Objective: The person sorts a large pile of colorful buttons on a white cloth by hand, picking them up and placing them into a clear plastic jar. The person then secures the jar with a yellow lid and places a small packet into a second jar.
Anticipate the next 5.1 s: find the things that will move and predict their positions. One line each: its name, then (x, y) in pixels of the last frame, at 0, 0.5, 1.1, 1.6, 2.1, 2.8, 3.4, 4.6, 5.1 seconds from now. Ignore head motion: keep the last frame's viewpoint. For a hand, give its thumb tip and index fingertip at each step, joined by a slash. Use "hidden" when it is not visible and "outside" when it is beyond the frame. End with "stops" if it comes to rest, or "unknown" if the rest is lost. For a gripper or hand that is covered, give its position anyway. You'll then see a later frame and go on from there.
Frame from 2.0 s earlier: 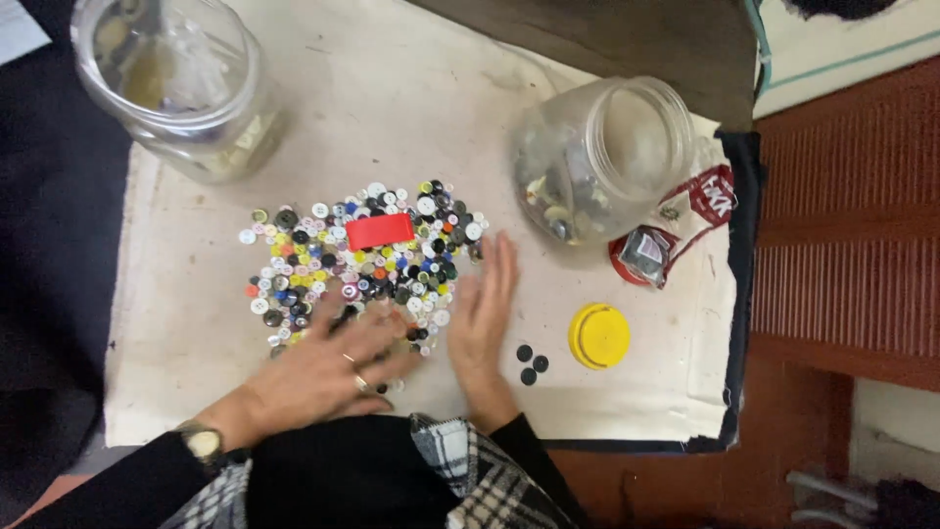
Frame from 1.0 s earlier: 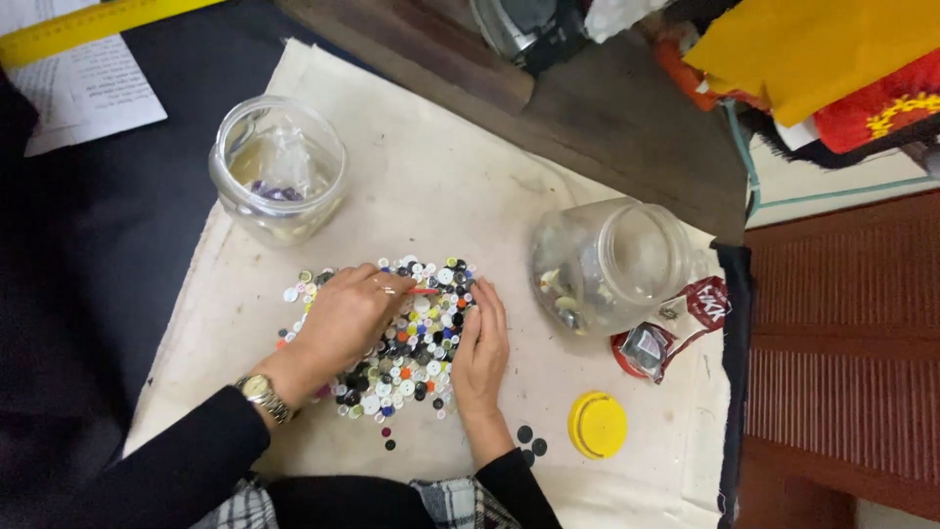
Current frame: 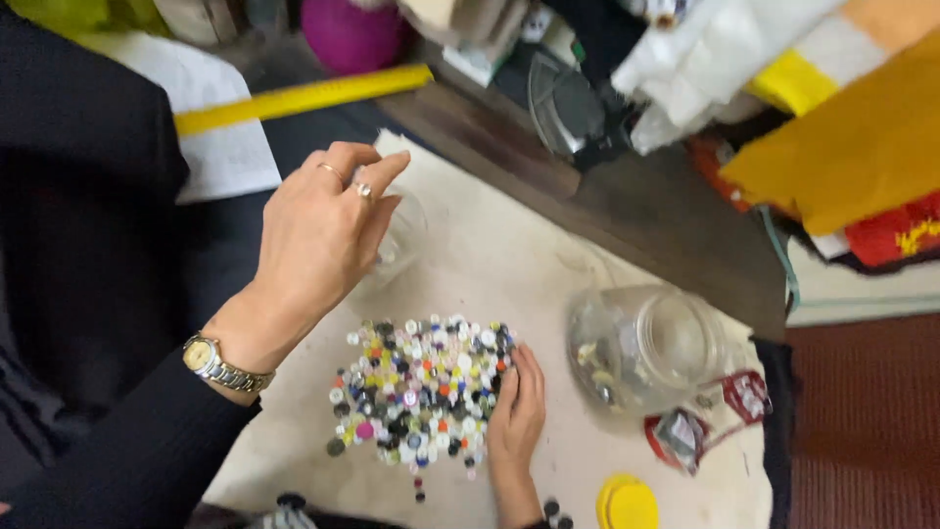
small red packet: (437, 258) (403, 228) stops
pile of colorful buttons: (420, 391) (433, 389) (454, 375) (452, 376) (457, 365) (450, 364) (450, 364) (450, 364) (424, 393)
handful of mixed buttons: hidden hidden hidden hidden (448, 386) (430, 373) (420, 373) hidden hidden
left hand: (391, 195)/(401, 157) (421, 453)/(408, 353) (441, 370)/(424, 319) (406, 437)/(403, 339) (432, 416)/(446, 345) (437, 332)/(452, 346) (436, 330)/(438, 351) (433, 211)/(399, 230) (433, 243)/(411, 251)
right hand: (514, 375)/(514, 351) (500, 341)/(497, 315) (541, 355)/(525, 338) (480, 429)/(522, 375) (453, 404)/(482, 358) (425, 384)/(426, 353) (513, 373)/(503, 369) (522, 325)/(515, 301) (425, 321)/(413, 302)

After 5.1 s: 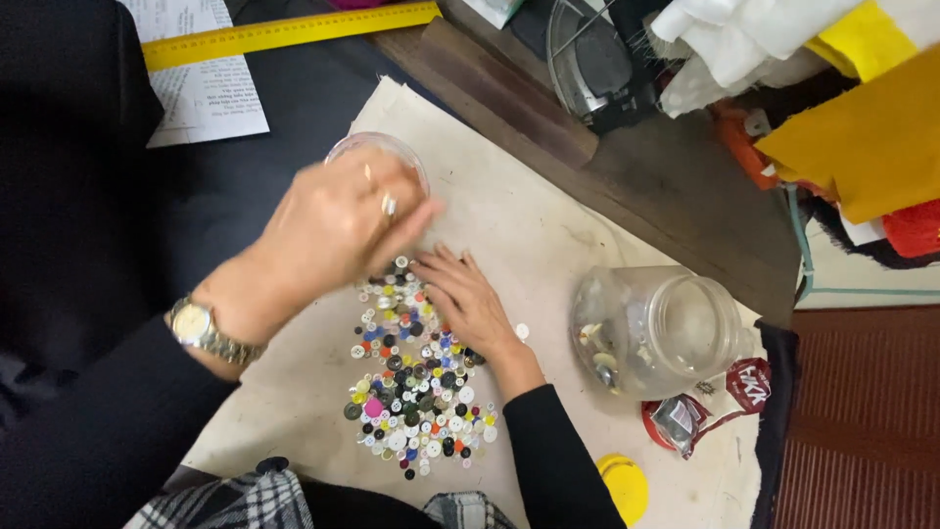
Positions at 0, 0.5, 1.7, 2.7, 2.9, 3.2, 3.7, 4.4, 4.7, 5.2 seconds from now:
large white button: hidden hidden (450, 283) (458, 305) (475, 330) (472, 334) (473, 335) hidden hidden hidden
left hand: (435, 206)/(409, 214) (406, 352)/(401, 274) (416, 319)/(417, 297) (413, 310)/(408, 297) (412, 309)/(409, 298) (411, 309)/(406, 295) (409, 306)/(409, 285) (447, 303)/(460, 277) (444, 369)/(439, 273) (459, 362)/(462, 286)
right hand: (423, 290)/(410, 268) (511, 302)/(510, 276) (449, 283)/(442, 273) (462, 303)/(465, 304) (471, 309)/(468, 298) (514, 300)/(472, 290) (473, 325)/(471, 273) (471, 308)/(464, 284) (482, 352)/(523, 307) (451, 342)/(471, 313)

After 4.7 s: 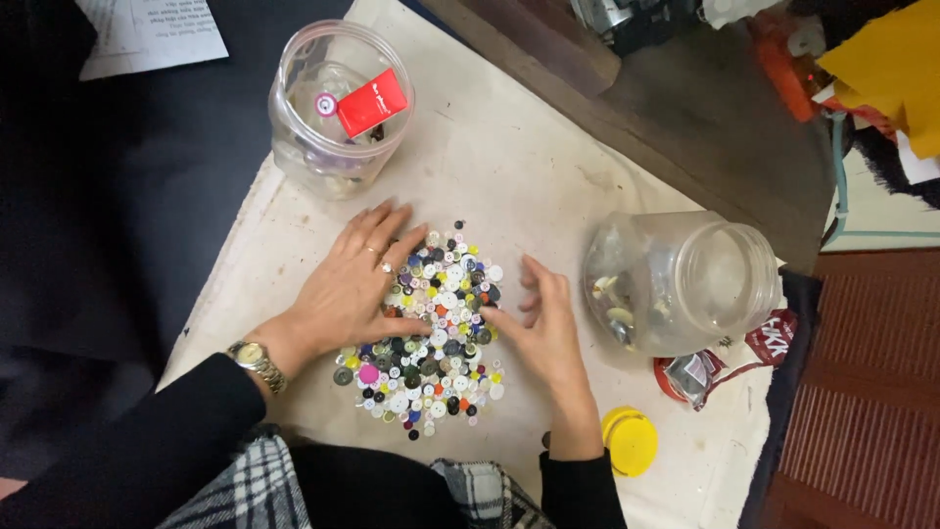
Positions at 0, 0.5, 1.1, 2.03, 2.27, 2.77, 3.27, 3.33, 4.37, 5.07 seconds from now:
pile of colorful buttons: (427, 332) (424, 330) (421, 338) (412, 339) (412, 339) (391, 347) (431, 345) (431, 345) (429, 297) (433, 291)
left hand: (437, 332)/(429, 226) (455, 323)/(456, 239) (450, 290)/(446, 256) (469, 44)/(409, 80) (439, 47)/(390, 81) (431, 75)/(358, 94) (437, 165)/(458, 179) (443, 220)/(459, 219) (430, 447)/(471, 355) (446, 419)/(469, 320)
right hand: (480, 314)/(525, 262) (445, 301)/(467, 269) (443, 284)/(448, 257) (519, 291)/(499, 290) (505, 243)/(495, 218) (395, 255)/(374, 235) (500, 412)/(551, 368) (457, 424)/(533, 374) (481, 373)/(512, 323) (436, 383)/(476, 332)

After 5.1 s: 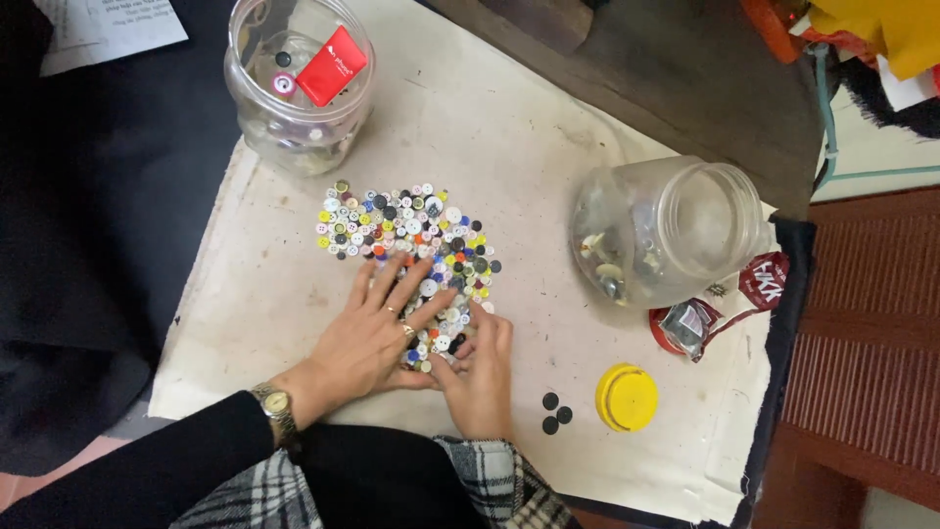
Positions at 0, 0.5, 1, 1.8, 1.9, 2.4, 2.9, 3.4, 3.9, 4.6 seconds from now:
pile of colorful buttons: (416, 262) (414, 253) (417, 257) (408, 257) (407, 258) (407, 262) (404, 258) (404, 258) (401, 255) (410, 237)
dark gray button: hidden hidden hidden (456, 263) (452, 266) (488, 258) (685, 220) hidden hidden hidden
left hand: (443, 389)/(455, 288) (429, 338)/(447, 287) (455, 359)/(434, 268) (455, 352)/(423, 272) (454, 352)/(421, 274) (398, 273)/(394, 274) (355, 296)/(340, 252) (388, 385)/(346, 263) (391, 381)/(354, 262) (419, 356)/(417, 257)
right hand: (430, 355)/(466, 302) (423, 343)/(420, 316) (441, 326)/(481, 280) (454, 270)/(462, 261) (451, 271)/(457, 266) (507, 254)/(503, 241) (719, 231)/(737, 213) (429, 359)/(470, 293) (386, 334)/(414, 280) (402, 317)/(422, 276)

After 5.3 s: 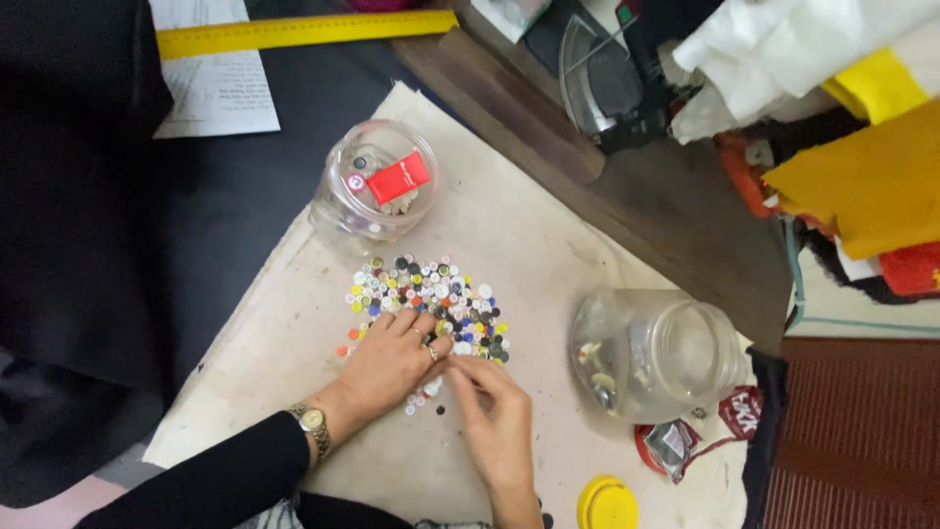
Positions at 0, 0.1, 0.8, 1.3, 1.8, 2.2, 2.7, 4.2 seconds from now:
pile of colorful buttons: (432, 314) (432, 316) (429, 325) (429, 325) (431, 312) (409, 317) (429, 323) (431, 302)
left hand: (446, 359)/(439, 344) (455, 355)/(436, 346) (492, 191)/(465, 209) (438, 124)/(408, 158) (465, 144)/(402, 170) (422, 157)/(445, 135) (399, 411)/(415, 302) (450, 402)/(458, 314)
right hand: (456, 375)/(445, 363) (483, 371)/(471, 367) (492, 378)/(481, 388) (498, 372)/(486, 381) (514, 299)/(513, 270) (436, 275)/(420, 251) (470, 349)/(504, 296) (436, 364)/(461, 332)

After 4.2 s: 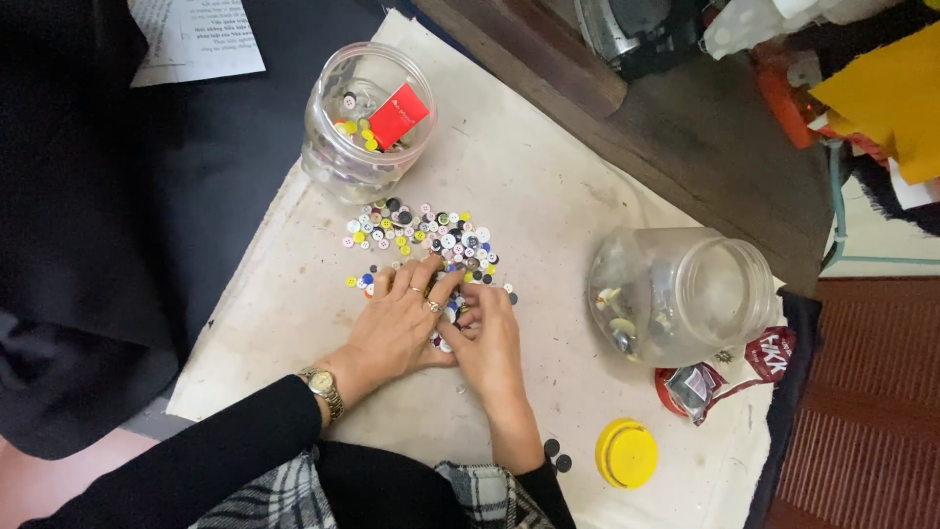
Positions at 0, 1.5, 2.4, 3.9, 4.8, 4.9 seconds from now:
pile of colorful buttons: (429, 262) (421, 284) (421, 284) (418, 276) (432, 285) (432, 286)
left hand: (457, 362)/(461, 273) (493, 254)/(476, 279) (446, 94)/(392, 114) (371, 251)/(370, 210) (421, 368)/(406, 243) (416, 377)/(408, 245)
right hand: (439, 325)/(464, 291) (529, 321)/(511, 324) (527, 312)/(510, 315) (385, 221)/(366, 209) (480, 267)/(487, 237) (484, 297)/(514, 248)

